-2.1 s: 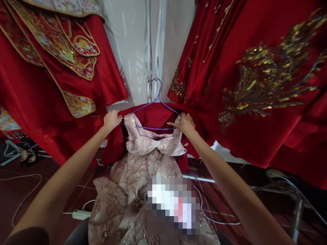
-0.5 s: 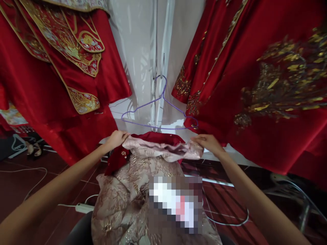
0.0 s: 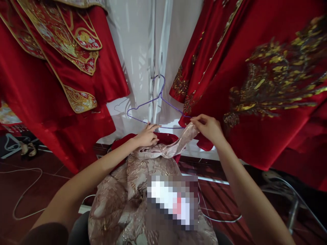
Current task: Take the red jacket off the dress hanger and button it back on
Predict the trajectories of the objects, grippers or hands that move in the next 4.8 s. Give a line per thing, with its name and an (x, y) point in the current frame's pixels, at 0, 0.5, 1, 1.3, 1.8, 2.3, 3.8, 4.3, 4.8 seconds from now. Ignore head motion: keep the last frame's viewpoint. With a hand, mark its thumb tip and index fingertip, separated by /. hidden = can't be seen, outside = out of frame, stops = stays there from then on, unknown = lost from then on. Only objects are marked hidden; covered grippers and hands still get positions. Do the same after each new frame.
red jacket with pearl buttons: (165, 139) (165, 139) (165, 139) (165, 139) (165, 139) (165, 139) (112, 142) (120, 137) (132, 134)
pink brocade dress: (148, 178) (146, 177) (146, 178) (147, 178) (145, 174) (145, 170) (147, 173) (149, 174) (148, 175)
left hand: (159, 139)/(156, 142) (158, 144)/(156, 148) (156, 144)/(154, 146) (158, 146)/(155, 149) (145, 124)/(146, 129) (117, 119)/(118, 124) (121, 118)/(119, 118) (132, 113)/(129, 111) (144, 105)/(145, 106)
right hand: (192, 122)/(192, 123) (204, 127)/(204, 128) (205, 127)/(204, 127) (199, 120)/(198, 120) (182, 110)/(181, 111) (184, 108)/(185, 112) (183, 108)/(186, 116) (186, 106)/(190, 112) (179, 109)/(184, 116)

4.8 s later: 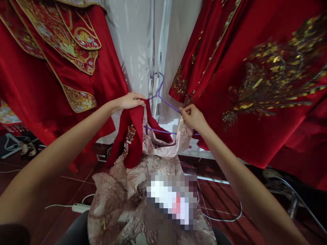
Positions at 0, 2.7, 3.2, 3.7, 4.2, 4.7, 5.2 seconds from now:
red jacket with pearl buttons: (132, 133) (146, 120) (150, 123) (151, 120) (149, 131) (149, 134) (150, 134)
pink brocade dress: (147, 174) (137, 185) stops
right hand: (179, 108)/(183, 115) (195, 115)/(196, 110) (167, 113)/(172, 117) (157, 130)/(161, 127) (156, 136)/(156, 129) (154, 132)/(154, 128) (154, 133)/(153, 126)

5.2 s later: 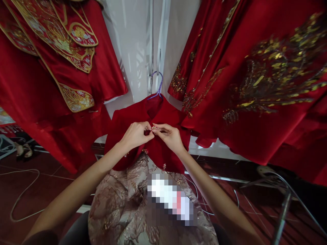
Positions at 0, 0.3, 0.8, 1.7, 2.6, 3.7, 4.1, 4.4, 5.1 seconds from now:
left hand: (152, 133)/(151, 132) (151, 133)/(151, 133) (148, 134)/(155, 134) (136, 142)/(136, 138) (134, 139)/(133, 135) (128, 157)/(126, 154) (141, 166)/(141, 160) (140, 164)/(138, 159) (145, 163)/(145, 164)
right hand: (155, 132)/(153, 125) (154, 132)/(152, 125) (157, 157)/(162, 135) (150, 154)/(145, 150) (136, 137)/(135, 135) (155, 155)/(153, 151) (153, 162)/(155, 157) (154, 158)/(157, 156) (148, 161)/(147, 159)

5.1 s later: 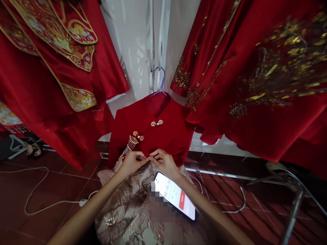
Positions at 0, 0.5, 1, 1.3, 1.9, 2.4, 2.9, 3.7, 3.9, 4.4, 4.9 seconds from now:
red jacket with pearl buttons: (151, 133) (150, 133) (151, 133) (151, 133) (152, 133) (153, 134) (151, 133) (152, 134) (153, 133) (152, 117) (156, 113)
left hand: (149, 161)/(148, 162) (144, 160)/(145, 158) (145, 160)/(146, 158) (148, 162)/(149, 160) (150, 160)/(149, 160) (139, 139)/(140, 139) (149, 136)/(148, 139) (161, 125)/(159, 125) (159, 123)/(161, 124) (134, 115)/(135, 101) (115, 113)/(115, 113)
right hand: (151, 159)/(150, 157) (155, 158)/(152, 153) (163, 152)/(159, 152) (155, 160)/(152, 156) (154, 160)/(152, 156) (160, 163)/(158, 159) (163, 168)/(161, 164) (173, 156)/(170, 149) (172, 132)/(170, 124) (160, 111)/(176, 110) (173, 114)/(182, 115)

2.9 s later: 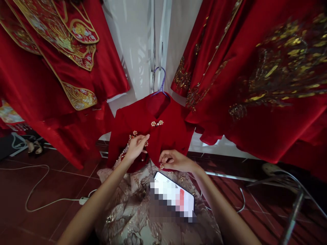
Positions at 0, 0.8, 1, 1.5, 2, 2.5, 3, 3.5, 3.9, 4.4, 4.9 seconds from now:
red jacket with pearl buttons: (152, 133) (152, 134) (153, 132) (153, 116) (156, 113) (168, 132) stops
pink brocade dress: (142, 189) (142, 189) (142, 189) (142, 189) (142, 189) (148, 166) (150, 166) (148, 173) stops
left hand: (149, 135)/(148, 138) (161, 124)/(159, 124) (159, 123)/(161, 123) (134, 114)/(136, 101) (116, 112)/(116, 112) (122, 126)/(124, 127) (131, 107)/(131, 110) (137, 123)/(138, 124) (159, 132)/(160, 132) (161, 137)/(162, 137) (161, 139)/(161, 139)
right hand: (163, 167)/(160, 163) (173, 155)/(170, 149) (172, 132)/(170, 124) (161, 111)/(177, 110) (174, 114)/(182, 115) (188, 111)/(187, 116) (195, 108)/(195, 109) (191, 138)/(190, 139) (201, 119)/(201, 121) (205, 119)/(205, 120) (209, 121)/(210, 123)

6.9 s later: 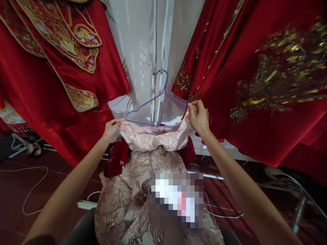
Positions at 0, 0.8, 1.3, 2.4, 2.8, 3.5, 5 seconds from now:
red jacket with pearl buttons: (118, 158) (122, 150) (116, 154) (137, 132) (144, 123) (156, 123) (156, 130)
pink brocade dress: (149, 171) (150, 172) (149, 173) (152, 178) stops
left hand: (124, 121)/(123, 121) (127, 156)/(120, 145) (117, 146)/(117, 146) (143, 111)/(141, 116) (140, 110)/(138, 112) (145, 114)/(142, 112) (157, 135)/(160, 129)
right hand: (190, 105)/(190, 106) (191, 106)/(190, 108) (190, 106)/(190, 109) (168, 121)/(173, 122) (172, 114)/(176, 113) (164, 114)/(168, 118) (165, 128)/(163, 124)

